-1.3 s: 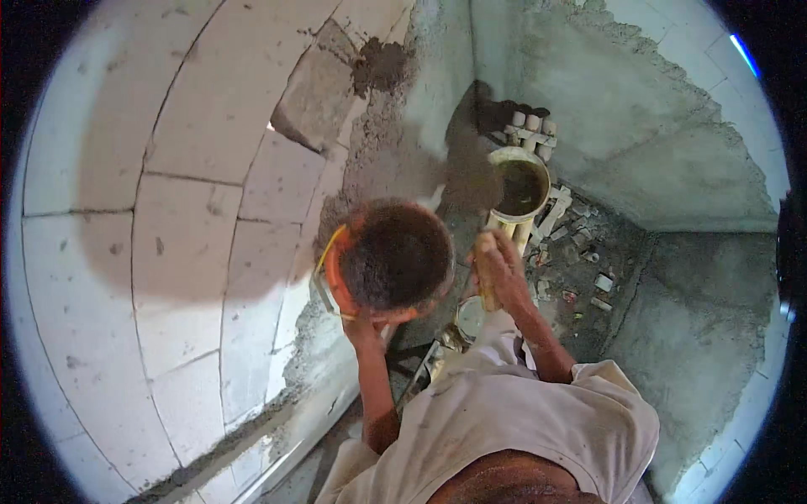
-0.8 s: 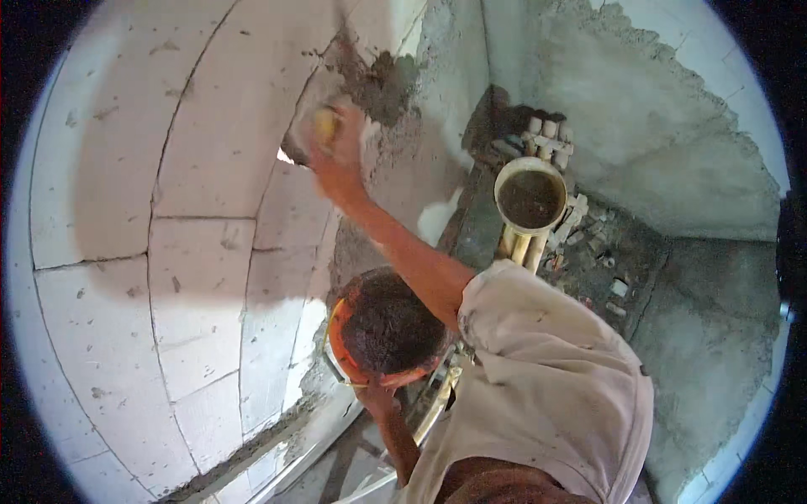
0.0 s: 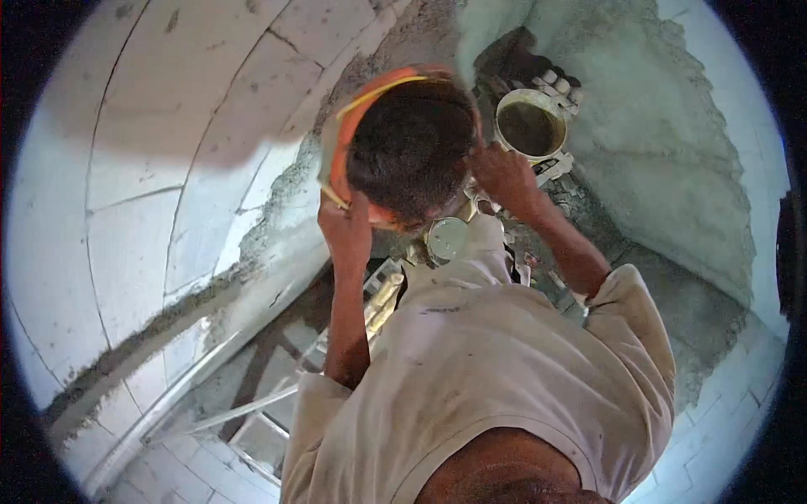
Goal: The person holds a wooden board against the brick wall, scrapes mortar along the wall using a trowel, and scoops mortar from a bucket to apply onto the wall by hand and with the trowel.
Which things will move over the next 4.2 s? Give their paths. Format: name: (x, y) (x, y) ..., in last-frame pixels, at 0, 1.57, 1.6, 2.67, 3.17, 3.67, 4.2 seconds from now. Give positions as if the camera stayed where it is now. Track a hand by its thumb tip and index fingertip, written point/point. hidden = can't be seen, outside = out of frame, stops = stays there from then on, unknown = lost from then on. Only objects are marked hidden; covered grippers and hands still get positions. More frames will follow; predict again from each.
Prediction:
orange mortar bucket: (403, 149) (330, 212) (335, 211) (398, 159) (365, 172) (337, 226) (370, 180)
wooden-handled steel trowel: (451, 157) hidden hidden (404, 191) (598, 48) hidden (421, 185)
left hand: (360, 192)/(353, 187) (318, 249)/(293, 238) (321, 248)/(296, 235) (356, 195)/(340, 180) (334, 214)/(319, 199) (326, 254)/(307, 241) (317, 209)/(312, 198)
right hand: (477, 174)/(477, 158) outside unknown

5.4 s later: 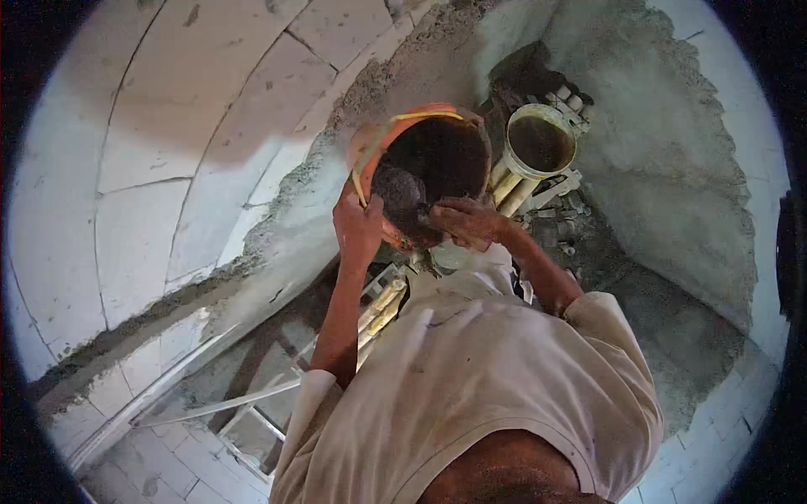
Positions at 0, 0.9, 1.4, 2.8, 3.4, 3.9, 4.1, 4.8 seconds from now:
orange mortar bucket: (422, 174) (346, 207) (338, 240) (399, 153) (376, 176) (356, 195) (319, 237) (302, 350)
wooden-handled steel trowel: (422, 208) (686, 98) hidden (479, 142) outside (425, 219) (393, 225) hidden
left hand: (376, 198)/(369, 186) (322, 241)/(310, 229) (306, 271)/(293, 267) (350, 164)/(335, 153) (332, 207)/(312, 189) (343, 227)/(321, 213) (310, 258)/(282, 249) (302, 353)/(279, 354)
right hand: (440, 207)/(434, 211) (627, 57)/(638, 68) (148, 73)/outside (494, 168)/(479, 166) (435, 4)/(458, 0) (438, 232)/(436, 204) (408, 246)/(397, 230) (354, 267)/(341, 271)

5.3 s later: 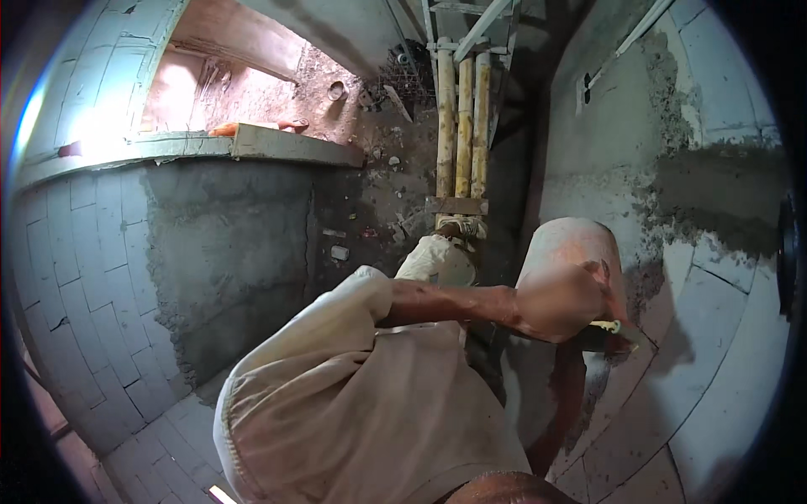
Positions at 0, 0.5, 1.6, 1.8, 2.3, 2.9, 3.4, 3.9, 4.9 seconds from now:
orange mortar bucket: (574, 271) (552, 282) (520, 330) (523, 339) (545, 376) (525, 437) (538, 429) (559, 405) (559, 481)
wooden-handled steel trowel: hidden hidden hidden hidden hidden (488, 431) outside outside (540, 451)
left hand: (574, 320)/(605, 322) (560, 320)/(592, 319) (521, 322)/(552, 301) (523, 326)/(558, 305) (546, 352)/(571, 332) (558, 423)/(576, 421) (575, 418)/(587, 418) (582, 403)/(611, 387) (591, 469)/(613, 470)
right hand: (558, 347)/(566, 339) (511, 334)/(507, 332) (508, 367)/(508, 352) (510, 373)/(509, 359) (501, 395)/(498, 381) (468, 443)/(471, 418) outside outside (506, 461)/(530, 463)

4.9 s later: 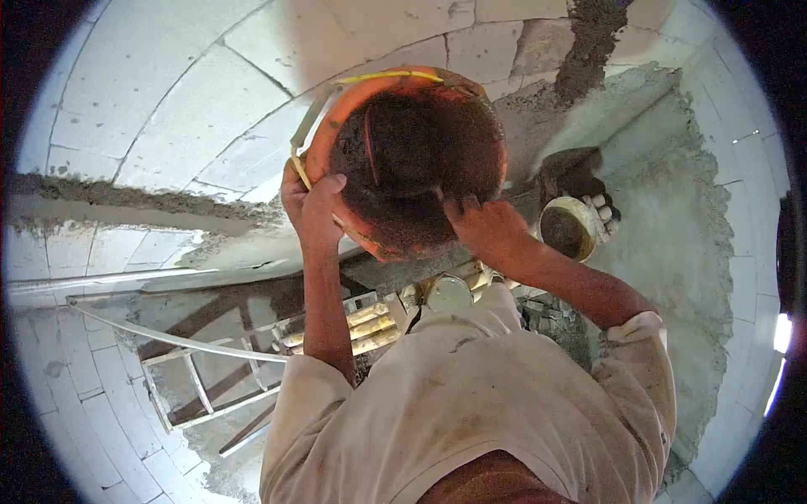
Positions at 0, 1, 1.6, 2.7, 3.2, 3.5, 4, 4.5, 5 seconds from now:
orange mortar bucket: (406, 161) (355, 184) (389, 190) (426, 174) (356, 211) (345, 220) (371, 169) (387, 168) (450, 184)
wooden-handled steel trowel: (429, 192) (369, 184) (428, 207) (696, 202) hidden (318, 66) (410, 197) (414, 152) (446, 229)
left hand: (339, 172)/(323, 144) (295, 206)/(276, 184) (351, 192)/(332, 189) (375, 176)/(365, 153) (318, 231)/(297, 195) (312, 209)/(291, 181) (320, 189)/(299, 160) (345, 187)/(329, 160) (406, 172)/(395, 150)
right hand: (475, 212)/(458, 181) (411, 212)/(392, 187) (458, 218)/(471, 215) (673, 224)/(667, 211) unknown

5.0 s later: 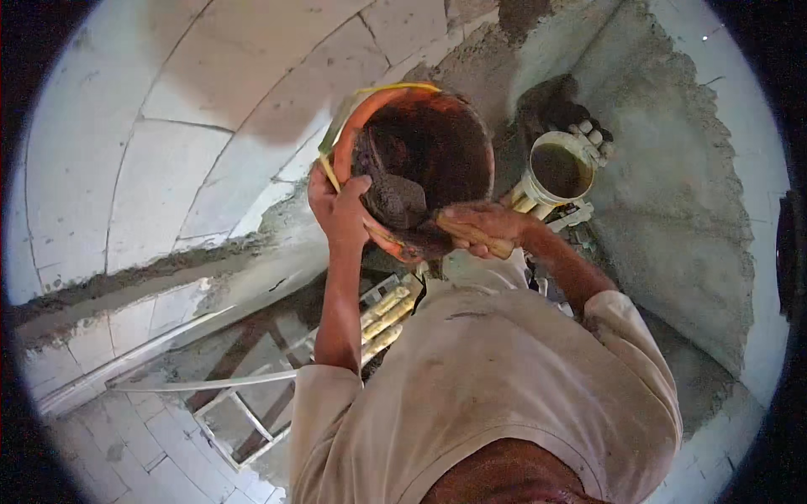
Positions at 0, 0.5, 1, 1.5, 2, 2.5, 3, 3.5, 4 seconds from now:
orange mortar bucket: (411, 170) (408, 133) (340, 215) (324, 237) (379, 152) (412, 180) (362, 161) (323, 264) (375, 334)
wooden-handled steel trowel: (426, 214) (515, 133) hidden (190, 90) (418, 182) (427, 205) (577, 93) hidden (334, 231)
left hand: (363, 173)/(346, 155) (353, 145)/(341, 132) (297, 238)/(285, 215) (276, 269)/(264, 243) (331, 160)/(313, 137) (382, 173)/(370, 137) (303, 196)/(298, 175) (292, 288)/(277, 282) (382, 367)/(380, 369)
right hand: (447, 206)/(442, 228) (544, 166)/(514, 166) unknown

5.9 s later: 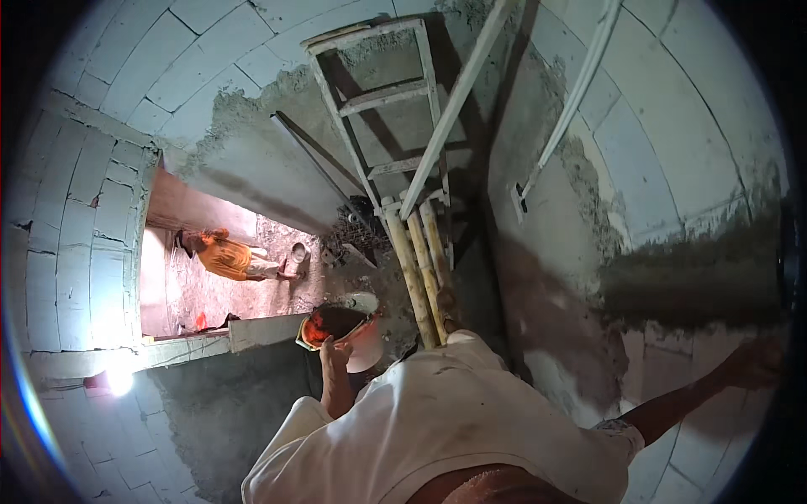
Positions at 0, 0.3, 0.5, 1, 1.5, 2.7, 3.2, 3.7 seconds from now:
orange mortar bucket: (343, 335) (327, 301) (324, 310) (339, 292) (332, 300) (352, 192) hidden hidden
wooden-handled steel trowel: hidden hidden hidden hidden (681, 47) (572, 201) (526, 189) (499, 152)
small wooden board: (338, 33) hidden hidden hidden hidden (337, 27) (311, 40) (376, 82)
left hand: (347, 340)/(333, 334) (336, 330)/(318, 322) (326, 322)/(321, 320) (342, 308)/(332, 305) (334, 315)/(332, 317) (336, 23)/(338, 16) (343, 36)/(346, 31) (405, 50)/(403, 41)

